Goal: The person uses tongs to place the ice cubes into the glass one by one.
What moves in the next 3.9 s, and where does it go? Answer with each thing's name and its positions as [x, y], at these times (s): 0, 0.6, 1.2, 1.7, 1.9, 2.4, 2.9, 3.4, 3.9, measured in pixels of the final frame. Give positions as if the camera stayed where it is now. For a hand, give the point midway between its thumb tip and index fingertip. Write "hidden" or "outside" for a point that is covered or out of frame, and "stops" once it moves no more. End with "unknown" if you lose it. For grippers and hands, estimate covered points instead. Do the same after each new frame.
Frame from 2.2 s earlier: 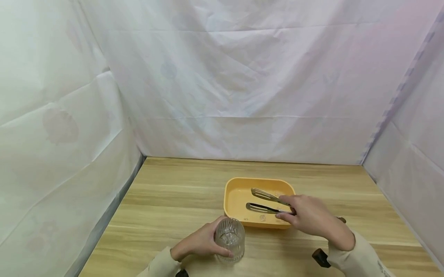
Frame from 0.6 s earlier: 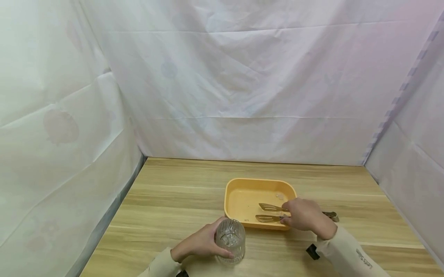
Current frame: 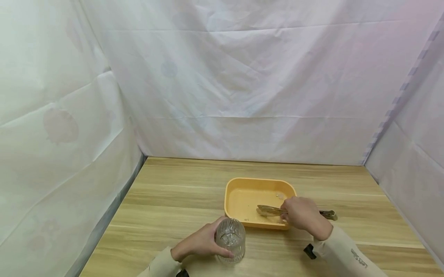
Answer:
metal tongs: [287, 212] [287, 207] [287, 205] [288, 203] [288, 203] [287, 202] [287, 202] [286, 204] hidden
clear ice cube: [264, 213] [263, 205] [262, 200] [263, 198] [263, 198] [261, 196] [258, 196] [254, 199] hidden

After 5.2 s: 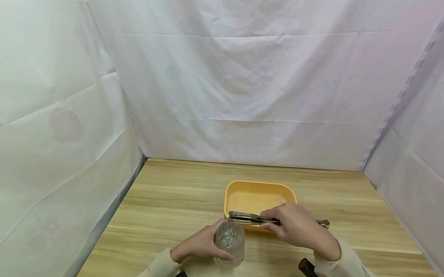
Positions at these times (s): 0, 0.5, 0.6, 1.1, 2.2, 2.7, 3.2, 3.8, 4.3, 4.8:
metal tongs: [271, 221] [271, 220] [271, 220] [277, 219] [288, 205] [296, 202] [301, 204] [301, 211] stops
right hand: [263, 230] [263, 230] [264, 230] [271, 228] [283, 211] [290, 207] [296, 210] [298, 219] stops

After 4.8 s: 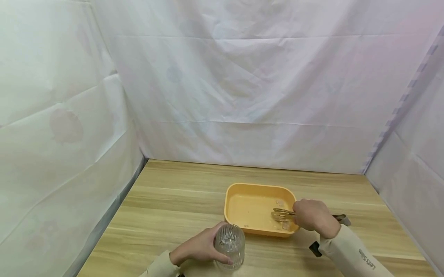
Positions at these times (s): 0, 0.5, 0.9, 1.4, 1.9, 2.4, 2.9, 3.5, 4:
metal tongs: [300, 216] [299, 214] [297, 211] [296, 208] [295, 205] [293, 200] [291, 202] [282, 211] hidden
clear ice cube: [278, 216] [275, 214] [272, 207] [269, 201] [267, 196] [263, 189] [260, 188] [246, 200] hidden
right hand: [298, 223] [295, 220] [292, 218] [291, 214] [291, 210] [288, 206] [284, 206] [275, 218] unknown

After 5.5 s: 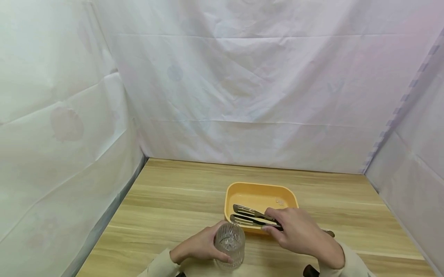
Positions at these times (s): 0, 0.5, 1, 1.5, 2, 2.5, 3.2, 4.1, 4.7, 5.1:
metal tongs: [273, 222] [278, 218] [285, 215] [301, 210] [307, 211] [306, 214] [307, 215] [307, 216] [302, 211] [299, 207]
clear ice cube: hidden hidden hidden [286, 224] [286, 224] [286, 224] [286, 222] [285, 221] [277, 211] [272, 204]
right hand: [266, 231] [268, 224] [277, 218] [293, 214] [303, 218] [306, 222] [304, 219] [305, 219] [300, 217] [295, 214]

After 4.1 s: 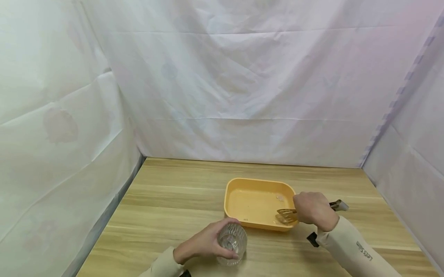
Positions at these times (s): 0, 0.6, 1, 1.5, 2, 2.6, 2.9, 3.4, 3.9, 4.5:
metal tongs: [305, 212] [300, 207] [296, 203] [294, 199] [292, 199] [288, 205] [285, 212] [282, 219] [279, 223] [282, 214]
clear ice cube: [282, 217] [275, 208] [269, 200] [265, 193] [261, 191] [250, 195] [243, 203] [236, 212] [232, 219] hidden
right hand: [303, 215] [297, 212] [292, 209] [289, 205] [287, 205] [283, 212] [275, 219] [268, 224] [265, 227] [270, 219]

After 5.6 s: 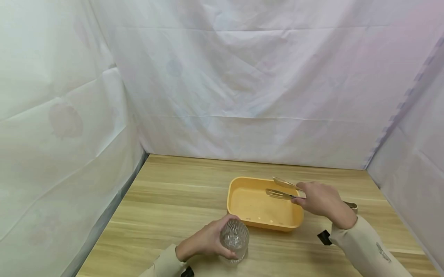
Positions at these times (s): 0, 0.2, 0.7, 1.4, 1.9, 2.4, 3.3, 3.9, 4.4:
metal tongs: [304, 195] [305, 197] [304, 201] [303, 205] [305, 207] [302, 207] [298, 206] [298, 205] [297, 202]
clear ice cube: [285, 198] [285, 198] [285, 198] [285, 201] [283, 204] [278, 202] [273, 200] [274, 196] [272, 190]
right hand: [295, 197] [296, 200] [298, 208] [301, 212] [305, 211] [298, 211] [293, 212] [294, 211] [294, 206]

